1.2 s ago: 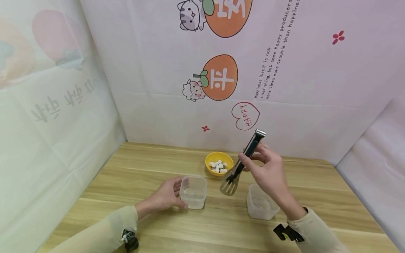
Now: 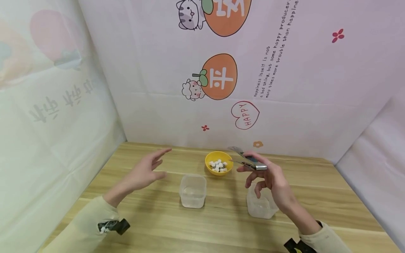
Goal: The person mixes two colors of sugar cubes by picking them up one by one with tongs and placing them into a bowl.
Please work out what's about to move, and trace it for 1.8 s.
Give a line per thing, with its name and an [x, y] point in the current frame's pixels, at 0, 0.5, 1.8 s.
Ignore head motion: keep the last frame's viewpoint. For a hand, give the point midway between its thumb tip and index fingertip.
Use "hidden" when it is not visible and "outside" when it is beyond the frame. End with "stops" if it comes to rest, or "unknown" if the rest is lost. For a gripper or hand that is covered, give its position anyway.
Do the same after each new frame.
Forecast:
metal tongs with dark grips: [247, 160] [247, 173] [296, 189]
left hand: [173, 162] [178, 161] [187, 178]
right hand: [257, 156] [251, 177] [310, 201]

